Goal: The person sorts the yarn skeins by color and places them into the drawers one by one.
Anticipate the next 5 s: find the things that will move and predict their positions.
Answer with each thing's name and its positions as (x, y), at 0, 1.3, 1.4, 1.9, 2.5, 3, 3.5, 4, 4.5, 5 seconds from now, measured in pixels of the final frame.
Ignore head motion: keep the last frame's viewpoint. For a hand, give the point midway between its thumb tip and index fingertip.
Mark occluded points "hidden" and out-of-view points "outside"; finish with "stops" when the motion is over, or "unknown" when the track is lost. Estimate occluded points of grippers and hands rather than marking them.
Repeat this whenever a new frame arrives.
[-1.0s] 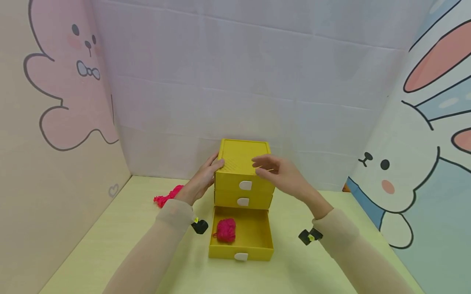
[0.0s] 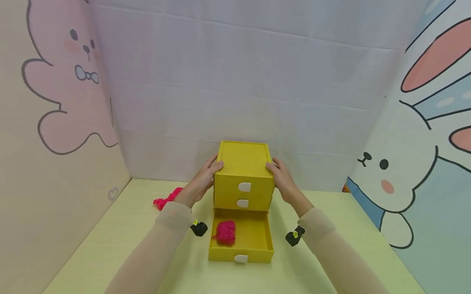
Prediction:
bright pink yarn skein: (168, 198) (168, 198) (168, 198) (168, 198) (180, 198) (195, 200) (210, 210) (227, 218) (244, 223) (253, 229)
left hand: (220, 157) (193, 170) (190, 173) (178, 192) (178, 199) (193, 202) (210, 213) (229, 221) (247, 227) (256, 232)

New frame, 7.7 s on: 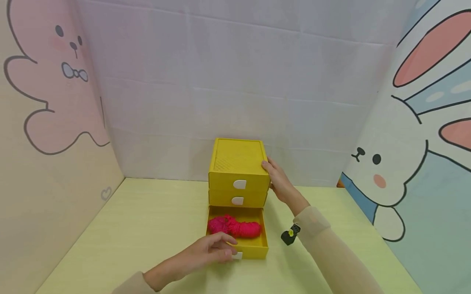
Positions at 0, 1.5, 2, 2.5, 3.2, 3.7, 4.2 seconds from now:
yellow plastic drawer: (237, 237) (237, 233) (237, 227) (236, 220) (237, 214) stops
left hand: (233, 249) (238, 256) (238, 247) (238, 234) (237, 221) (237, 218) (237, 217)

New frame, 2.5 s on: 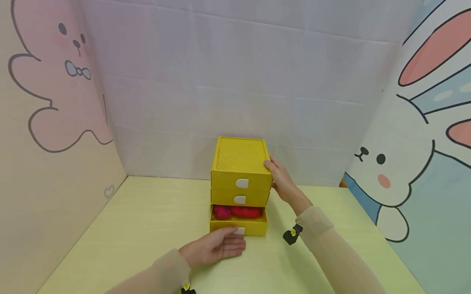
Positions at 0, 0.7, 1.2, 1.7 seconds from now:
left hand: (240, 234) (239, 221) (239, 217) (239, 216)

